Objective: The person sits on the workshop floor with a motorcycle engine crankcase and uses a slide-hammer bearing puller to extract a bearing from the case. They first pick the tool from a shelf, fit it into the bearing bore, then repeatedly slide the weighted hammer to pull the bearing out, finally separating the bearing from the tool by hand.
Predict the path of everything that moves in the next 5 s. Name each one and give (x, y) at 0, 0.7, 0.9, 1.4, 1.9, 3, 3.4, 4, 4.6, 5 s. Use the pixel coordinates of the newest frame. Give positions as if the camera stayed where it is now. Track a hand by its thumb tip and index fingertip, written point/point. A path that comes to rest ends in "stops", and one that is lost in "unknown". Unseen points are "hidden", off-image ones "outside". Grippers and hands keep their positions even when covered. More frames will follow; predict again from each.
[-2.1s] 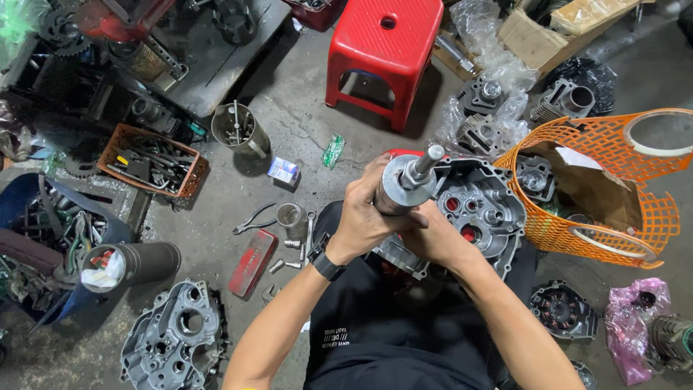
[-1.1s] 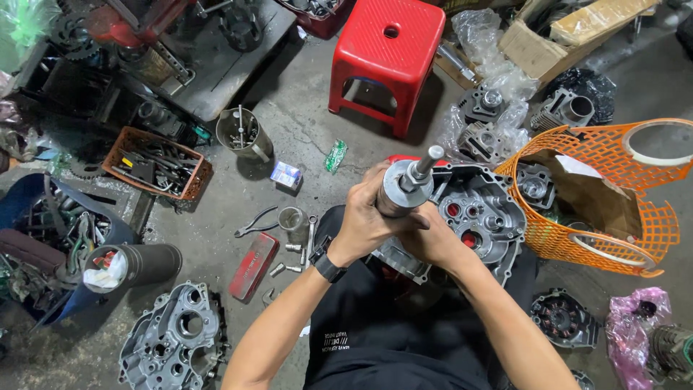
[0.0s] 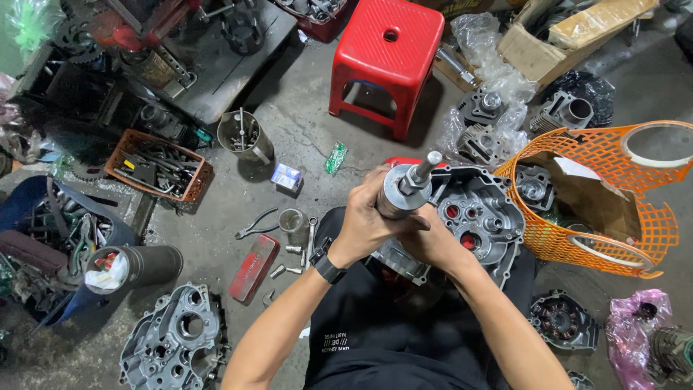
steel slide-hammer bearing puller: (405, 191) (401, 192) (403, 192) (409, 197) (410, 200) (423, 204) (420, 216) (408, 217) (394, 225) (394, 226)
aluminium engine crankcase half: (459, 225) (459, 225) (459, 225) (459, 225) (443, 228) (441, 232) (439, 234) stops
left hand: (425, 227)/(407, 179) (424, 226)/(406, 179) (425, 226)/(408, 179) (431, 230)/(415, 185) (396, 236)/(397, 187) (372, 208)/(379, 202) (374, 206)/(375, 198) (373, 203)/(373, 198) (372, 209)/(374, 203) (373, 210)/(373, 205)
right hand: (393, 223)/(388, 213) (393, 221)/(391, 214) (396, 224)/(393, 215) (445, 198)/(443, 168) (372, 209)/(387, 189) (382, 203)/(401, 190) (376, 211)/(396, 197) (370, 215)/(387, 203) (367, 225)/(382, 216) (365, 226)/(381, 215)

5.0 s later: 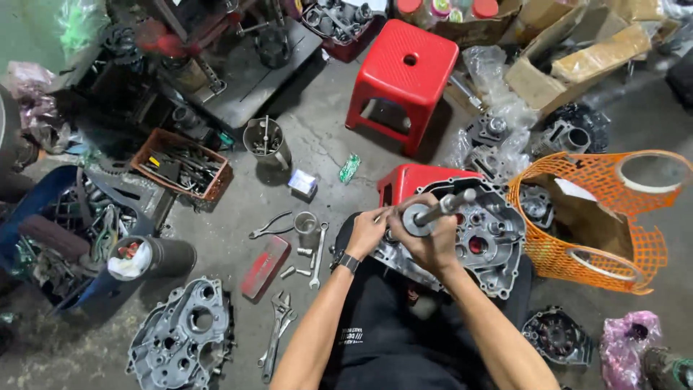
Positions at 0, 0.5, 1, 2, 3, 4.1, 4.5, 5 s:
steel slide-hammer bearing puller: (419, 219) (420, 222) (446, 218) (418, 233) (410, 223) (415, 223) (459, 220) (440, 225)
right hand: (393, 217)/(409, 208) (395, 225)/(411, 211) (406, 218)/(427, 201) (389, 247)/(397, 224) (385, 230)/(394, 221) (384, 228)/(397, 219) (398, 234)/(418, 217) (394, 236)/(407, 219)

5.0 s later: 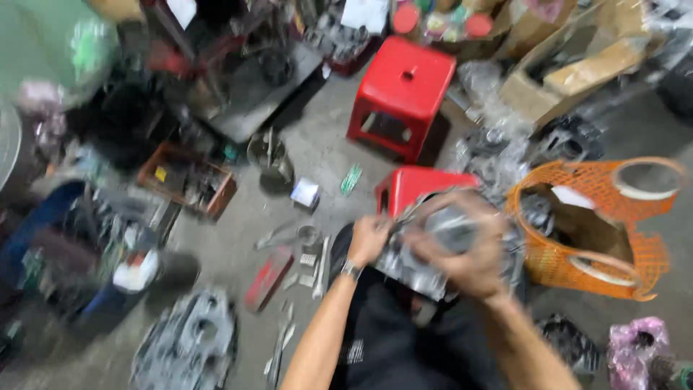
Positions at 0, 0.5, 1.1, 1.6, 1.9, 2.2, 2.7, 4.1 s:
steel slide-hammer bearing puller: (447, 230) (422, 234) (421, 237) (461, 225) (424, 223) (436, 228) (432, 221) (478, 203)
aluminium engine crankcase half: (449, 244) (459, 246) (459, 246) (452, 246) (453, 244) (452, 241) (453, 236) (447, 226)
right hand: (401, 240)/(414, 223) (391, 241)/(403, 230) (394, 243)/(405, 232) (414, 234)/(430, 219) (404, 233)/(418, 218) (404, 234)/(418, 221) (401, 230)/(415, 215) (426, 214)/(443, 201)

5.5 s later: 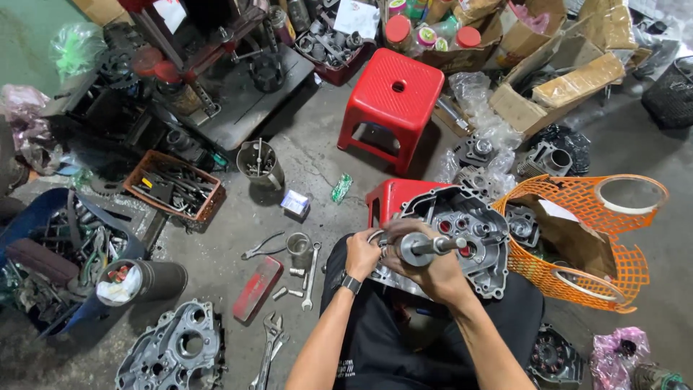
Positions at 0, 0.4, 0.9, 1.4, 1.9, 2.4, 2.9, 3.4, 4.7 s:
steel slide-hammer bearing puller: (418, 248) (438, 239) (429, 236) (418, 237) (436, 255) (449, 256) (417, 242) (428, 238) (421, 239)
aluminium engine crankcase half: (442, 243) (441, 240) (440, 240) (440, 242) (439, 262) (442, 255) (438, 243) (441, 235) (442, 236)
right hand: (383, 264)/(393, 231) (394, 244)/(408, 232) (393, 238)/(406, 227) (385, 241)/(397, 232) (397, 252)/(409, 241) (397, 259)/(412, 245) (392, 250)/(407, 236) (394, 241)/(409, 228) (388, 241)/(401, 230)

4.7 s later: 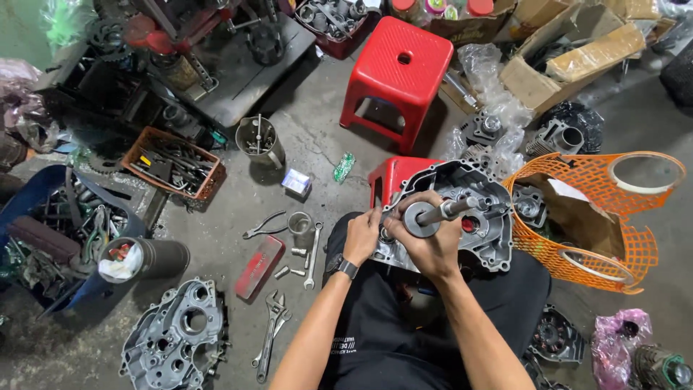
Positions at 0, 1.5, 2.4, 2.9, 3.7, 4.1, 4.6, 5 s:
steel slide-hammer bearing puller: (423, 219) (435, 225) (469, 210) (426, 223) (437, 220) (440, 218) (434, 227) (435, 225)
left hand: (379, 209)/(379, 214) (378, 216)/(379, 219) (380, 210)/(380, 214) (379, 210)/(379, 213) (382, 218)/(386, 217) (381, 212)/(381, 218) (401, 244)/(413, 215) (373, 217)/(373, 197)
right hand: (389, 221)/(403, 210) (395, 225)/(412, 210) (410, 221)/(425, 206) (397, 232)/(409, 215) (404, 231)/(419, 213) (402, 220)/(419, 206) (396, 231)/(419, 202) (393, 231)/(406, 218)

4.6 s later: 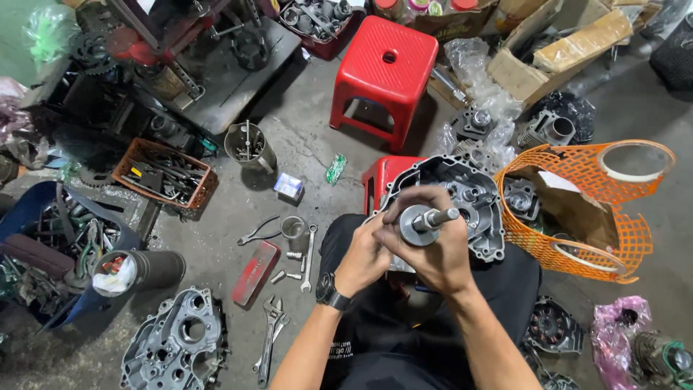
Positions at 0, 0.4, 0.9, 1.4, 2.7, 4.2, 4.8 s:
steel slide-hammer bearing puller: (419, 224) (418, 223) (420, 221) (422, 224) (428, 229) (405, 224) (439, 225)
aluminium engine crankcase half: (440, 212) (440, 212) (433, 216) (432, 215) (431, 226) (436, 216) (438, 226)
left hand: (389, 242)/(399, 213) (362, 216)/(361, 196) (372, 211)/(373, 211) stops
right hand: (378, 231)/(400, 201) (377, 231)/(389, 217) (378, 230)/(392, 219) (377, 232)/(393, 219) (380, 229)/(395, 212) (375, 235)/(389, 222) (387, 229)/(404, 212)

